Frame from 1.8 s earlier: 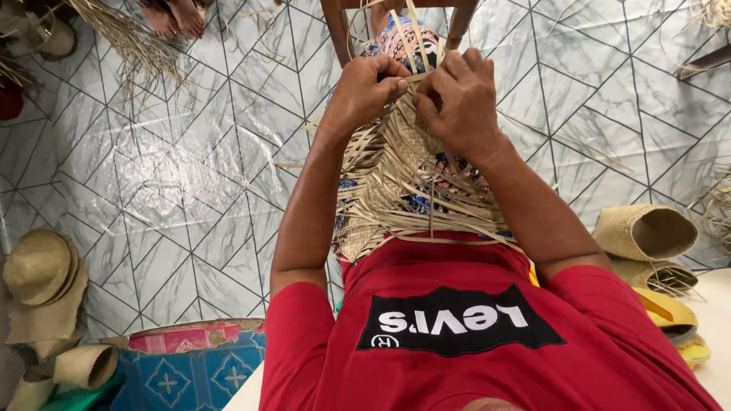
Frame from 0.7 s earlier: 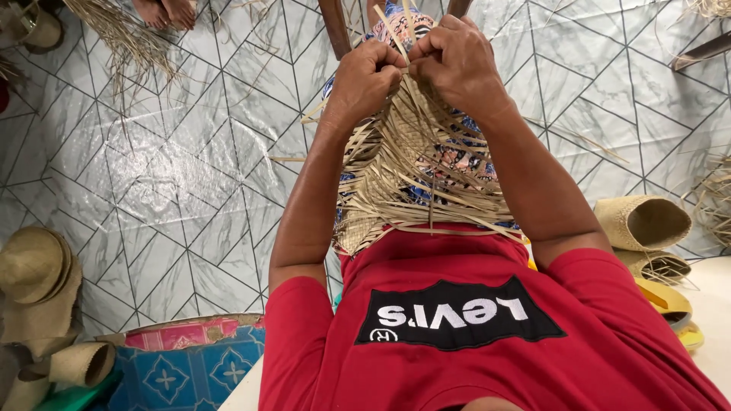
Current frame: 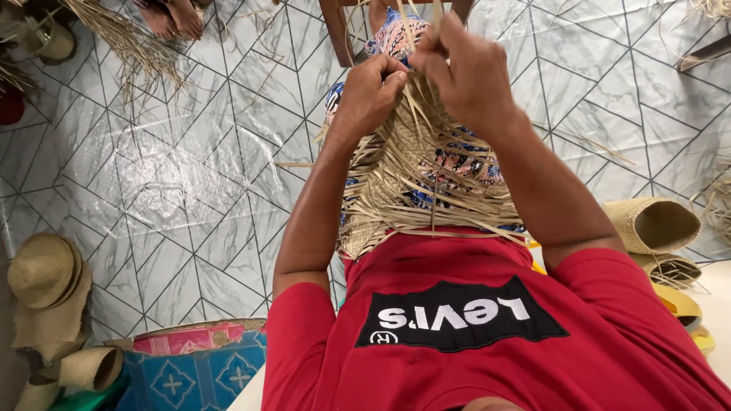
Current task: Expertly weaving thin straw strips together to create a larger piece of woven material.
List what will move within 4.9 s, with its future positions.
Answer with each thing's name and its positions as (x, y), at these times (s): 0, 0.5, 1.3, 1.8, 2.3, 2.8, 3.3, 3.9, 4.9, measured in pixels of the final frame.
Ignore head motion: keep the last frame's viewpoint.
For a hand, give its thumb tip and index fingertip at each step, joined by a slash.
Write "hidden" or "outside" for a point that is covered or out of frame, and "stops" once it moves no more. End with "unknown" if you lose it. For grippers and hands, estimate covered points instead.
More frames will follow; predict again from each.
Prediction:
partly woven straw piece with loose strips: (407, 160) (412, 161) (413, 167) stops
left hand: (403, 75)/(404, 82) (405, 77)/(402, 84) (419, 78)/(417, 86) (420, 85)/(414, 89) (425, 79)/(416, 89) (419, 75)/(418, 82) (425, 78)/(423, 88) (430, 80)/(426, 85) (418, 74)/(420, 76)
right hand: (415, 60)/(421, 64) (452, 90)/(454, 90) (433, 100)/(447, 108) (479, 32)/(483, 46) (423, 56)/(429, 57) (441, 108)/(438, 105) (449, 107)/(443, 112) (443, 62)/(453, 79) (425, 70)/(432, 60)

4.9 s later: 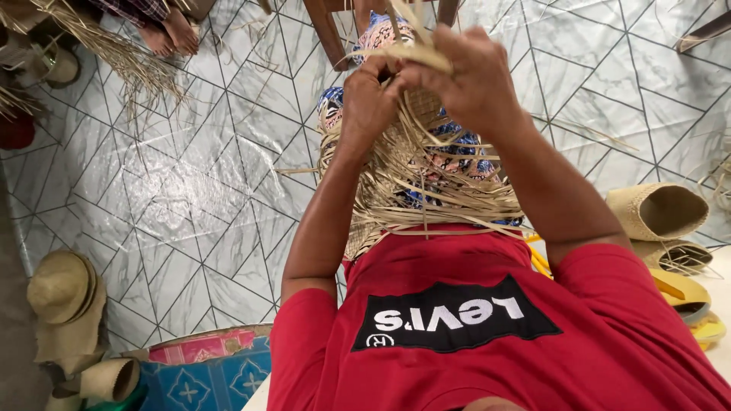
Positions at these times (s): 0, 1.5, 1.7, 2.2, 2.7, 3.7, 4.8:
left hand: (402, 76)/(404, 78) (417, 75)/(416, 83) (415, 77)/(417, 80) (427, 78)/(421, 79) (424, 64)/(416, 62) outside/(378, 4) (406, 77)/(393, 89)
right hand: (406, 72)/(413, 62) (413, 38)/(423, 54) (413, 34)/(420, 49) (411, 26)/(419, 47) unknown

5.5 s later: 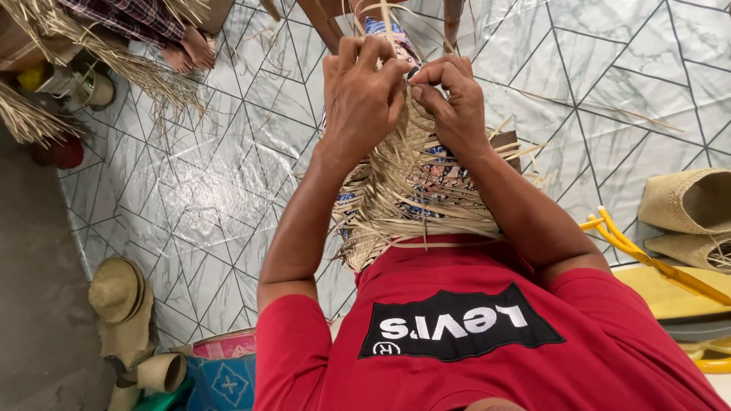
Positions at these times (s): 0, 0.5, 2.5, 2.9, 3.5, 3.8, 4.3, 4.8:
left hand: (402, 81)/(400, 65) (408, 71)/(423, 39) (110, 143)/(60, 112) (393, 96)/(384, 79) (408, 79)/(394, 69) (412, 84)/(391, 76) (400, 87)/(385, 72) (396, 88)/(381, 77)

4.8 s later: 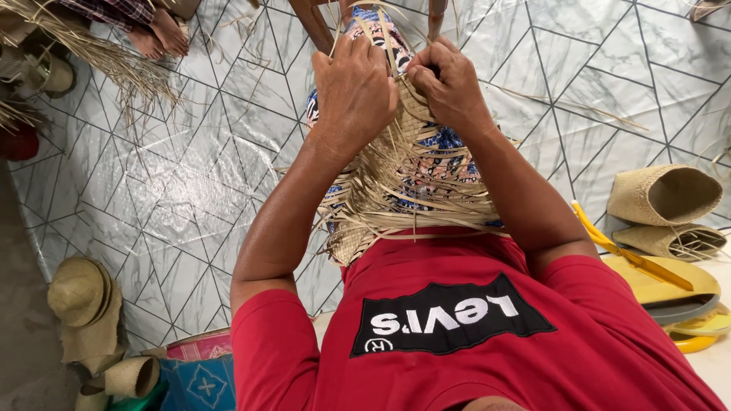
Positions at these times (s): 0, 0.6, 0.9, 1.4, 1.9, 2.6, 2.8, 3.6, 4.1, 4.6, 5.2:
left hand: (390, 77)/(374, 65) (405, 75)/(390, 64) (401, 67)/(389, 64) (403, 79)/(385, 67) (401, 74)/(379, 63) (390, 85)/(386, 65) (387, 68)/(376, 60) (389, 83)/(376, 78) (373, 76)/(365, 71) (365, 93)/(359, 87) (392, 90)/(384, 76)
right hand: (415, 67)/(416, 77) (418, 79)/(430, 75) (417, 79)/(414, 72) (418, 75)/(416, 78) (414, 74)/(412, 78) (413, 75)/(411, 80) (413, 76)/(412, 79) (413, 74)/(412, 80) (414, 76)/(414, 79) (419, 79)/(417, 81) (414, 83)/(408, 82)

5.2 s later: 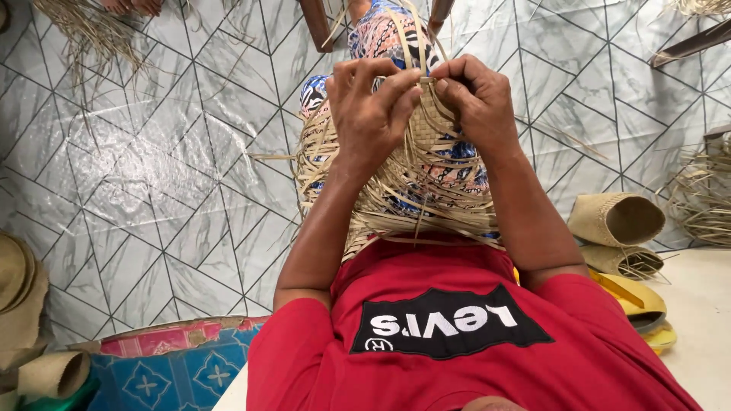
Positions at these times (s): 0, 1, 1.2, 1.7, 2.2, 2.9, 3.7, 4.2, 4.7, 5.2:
left hand: (415, 87)/(410, 71) (423, 88)/(417, 85) (424, 83)/(419, 85) (426, 91)/(424, 87) (431, 64)/(417, 60) (414, 62)/(413, 67) (432, 32)/(431, 38) (424, 50)/(426, 53) (424, 52)/(422, 48) (417, 73)/(392, 102)
right hand: (439, 84)/(434, 81) (444, 87)/(452, 69) (451, 84)/(453, 69) (450, 85)/(450, 70) (460, 77)/(449, 65) (442, 85)/(440, 70) (433, 78)/(439, 81) (436, 79)/(443, 80) (433, 80)/(439, 84) (440, 98)/(441, 101)

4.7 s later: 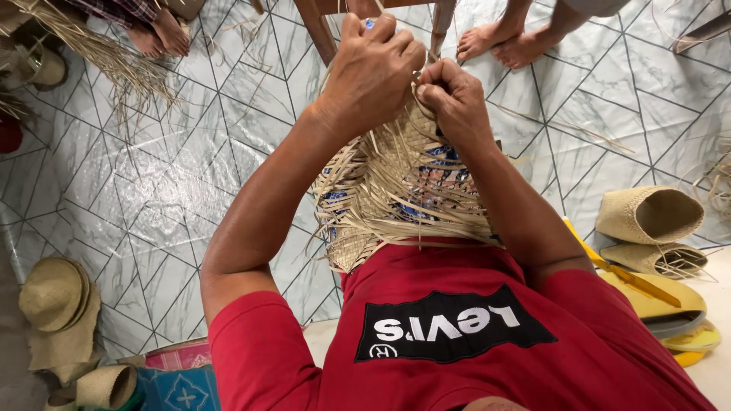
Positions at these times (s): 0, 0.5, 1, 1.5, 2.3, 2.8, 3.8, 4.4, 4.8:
left hand: (408, 68)/(406, 64) (405, 87)/(385, 115) (405, 108)/(401, 129) (390, 80)/(391, 93) (429, 115)/(400, 120) (423, 122)/(421, 132) (391, 96)/(388, 84) (401, 86)/(398, 84) (399, 82)/(396, 73)
right hand: (422, 92)/(426, 95) (430, 108)/(430, 111) (427, 107)/(426, 109) (417, 100)/(418, 105) (433, 91)/(436, 95) (428, 100)/(424, 104) (416, 95)/(417, 95) (416, 85)/(419, 91) (434, 71)/(416, 83)

